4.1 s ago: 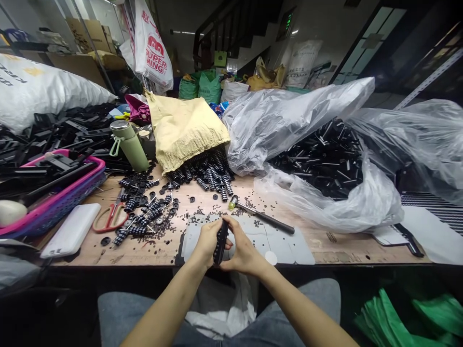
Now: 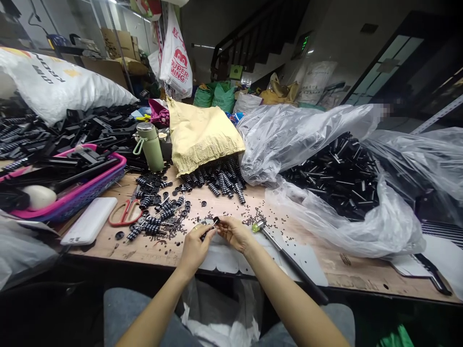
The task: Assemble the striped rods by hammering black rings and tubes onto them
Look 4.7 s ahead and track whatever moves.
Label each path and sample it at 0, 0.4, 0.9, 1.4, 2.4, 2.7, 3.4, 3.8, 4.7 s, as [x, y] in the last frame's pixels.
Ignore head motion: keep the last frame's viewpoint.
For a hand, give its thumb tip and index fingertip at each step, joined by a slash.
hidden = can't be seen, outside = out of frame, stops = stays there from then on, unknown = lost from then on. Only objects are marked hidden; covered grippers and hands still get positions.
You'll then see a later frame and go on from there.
black and white striped rod: [207, 231] [204, 234] [200, 234] [196, 232] [183, 228] [178, 227] [201, 230] [224, 232] [225, 234]
small black ring: [216, 221] [209, 223] [209, 226] [195, 226] hidden hidden hidden hidden hidden
left hand: [214, 230]/[217, 227] [211, 232]/[213, 226] [205, 234]/[208, 226] [202, 230]/[203, 219] [187, 224]/[188, 215] [184, 223]/[184, 219] [206, 229]/[206, 218] [229, 234]/[229, 222] [230, 235]/[226, 225]
right hand: [219, 218]/[218, 221] [216, 223]/[214, 220] [211, 230]/[209, 222] [207, 231]/[200, 223] [195, 218]/[186, 216] [189, 207]/[186, 208] [211, 226]/[205, 221] [235, 228]/[230, 223] [300, 184]/[306, 175]

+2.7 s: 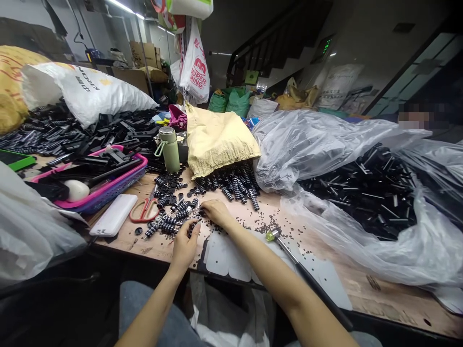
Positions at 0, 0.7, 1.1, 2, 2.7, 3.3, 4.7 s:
black and white striped rod: [192, 228] [215, 233] [238, 238] [239, 240] [240, 233] [240, 236] [245, 264]
black plastic tube: hidden hidden hidden hidden hidden [287, 216] [250, 262]
handful of black tubes: hidden hidden hidden [322, 195] [287, 215] [276, 216] [276, 216]
left hand: [199, 225]/[199, 221] [220, 233]/[220, 222] [243, 240]/[243, 227] [244, 241]/[239, 230] [250, 234]/[245, 225] [254, 235]/[249, 232] [252, 240]/[253, 248]
right hand: [202, 209]/[200, 210] [225, 230]/[219, 225] [250, 235]/[245, 229] [319, 193]/[327, 185] [295, 201]/[293, 189] [285, 222]/[284, 218] [246, 286]/[251, 237]

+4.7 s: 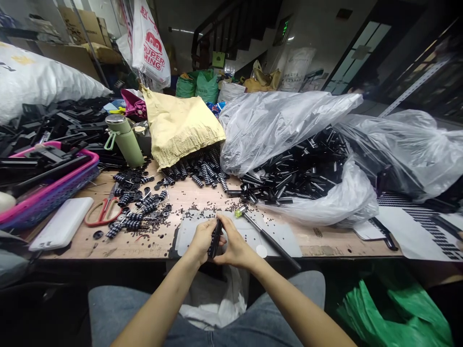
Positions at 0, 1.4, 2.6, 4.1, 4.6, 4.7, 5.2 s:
small hammer with yellow-green head: [268, 236] [232, 256] [251, 224] [263, 237] stops
black and white striped rod: hidden hidden [201, 216] [194, 218] [177, 224] [175, 223] [206, 220]
left hand: [218, 218]/[221, 225] [227, 244]/[233, 229] [210, 222]/[203, 204] [202, 215]/[200, 202] [177, 206]/[183, 205] [176, 207]/[181, 205] [212, 217]/[212, 210]
right hand: [215, 259]/[217, 215] [233, 256]/[234, 268] [237, 210]/[242, 211] [205, 212]/[199, 207] [196, 178]/[193, 182] [196, 183]/[194, 188] [224, 210]/[219, 205]

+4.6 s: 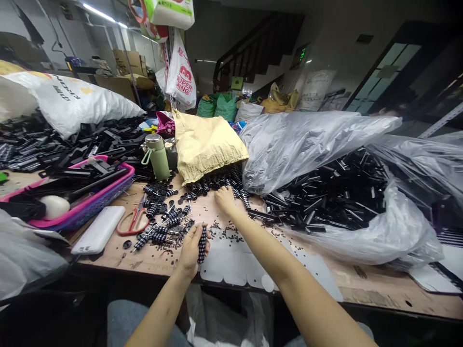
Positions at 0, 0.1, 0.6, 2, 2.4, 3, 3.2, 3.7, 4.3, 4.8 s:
small hammer with yellow-green head: [301, 272] [301, 272] [301, 272] [301, 272] [301, 272] [301, 272] [301, 272] [289, 261] [273, 283] [288, 260]
black and white striped rod: [203, 244] [200, 243] [230, 242] [241, 245] [239, 252] [237, 263] [237, 263] [234, 254] [233, 260] hidden
black plastic tube: hidden hidden hidden hidden [248, 241] [242, 261] [240, 261] [242, 254] [226, 259] hidden
left hand: [204, 225]/[207, 224] [203, 226]/[206, 224] [236, 240]/[236, 232] [246, 247]/[245, 244] unknown
right hand: [218, 195]/[215, 199] [218, 201]/[215, 205] [248, 232]/[242, 226] [253, 238]/[249, 239] [245, 264]/[250, 219] [242, 285]/[245, 235] [238, 284]/[244, 238] [288, 262]/[290, 267] [273, 288]/[267, 293] [288, 264]/[290, 273]

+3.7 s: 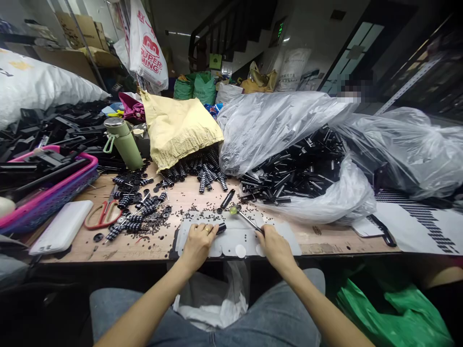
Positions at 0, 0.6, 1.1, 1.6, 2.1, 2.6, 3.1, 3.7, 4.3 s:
small hammer with yellow-green head: [258, 229] [238, 248] [257, 228] [267, 233] [267, 233] [267, 233] [267, 233] [267, 233] [262, 229]
black and white striped rod: hidden hidden hidden [205, 177] [207, 211] [206, 226] [211, 236] [213, 240] [219, 233]
black plastic tube: [218, 229] [204, 236] hidden hidden hidden hidden hidden hidden hidden
black plastic tube: [226, 200] [226, 200] [226, 200] [230, 193] [218, 210] [224, 228] [217, 234] [217, 237] [226, 231]
left hand: [212, 234]/[219, 225] [232, 252]/[227, 227] [228, 245]/[231, 236] [206, 179]/[207, 175] [223, 211]/[217, 215] [209, 214]/[213, 214] [216, 217]/[219, 211] [219, 220]/[219, 215] [218, 237]/[225, 228]
right hand: [259, 231]/[261, 234] [240, 252]/[237, 257] [258, 232]/[260, 239] [225, 204]/[219, 206] [225, 208]/[224, 194] [224, 248]/[227, 208] [215, 257]/[219, 212] [214, 256]/[219, 215] [260, 231]/[264, 233]

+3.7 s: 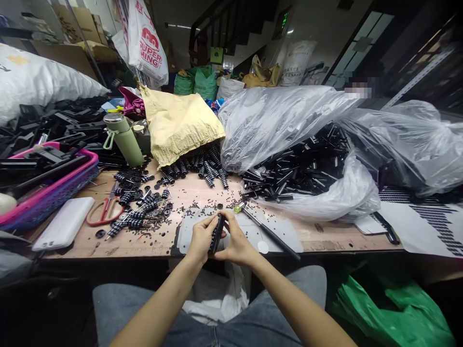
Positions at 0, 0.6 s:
black plastic tube: [218, 234] [227, 229]
left hand: [220, 217]/[220, 212] [219, 234]/[226, 225]
right hand: [216, 254]/[221, 212] [262, 228]/[266, 230]

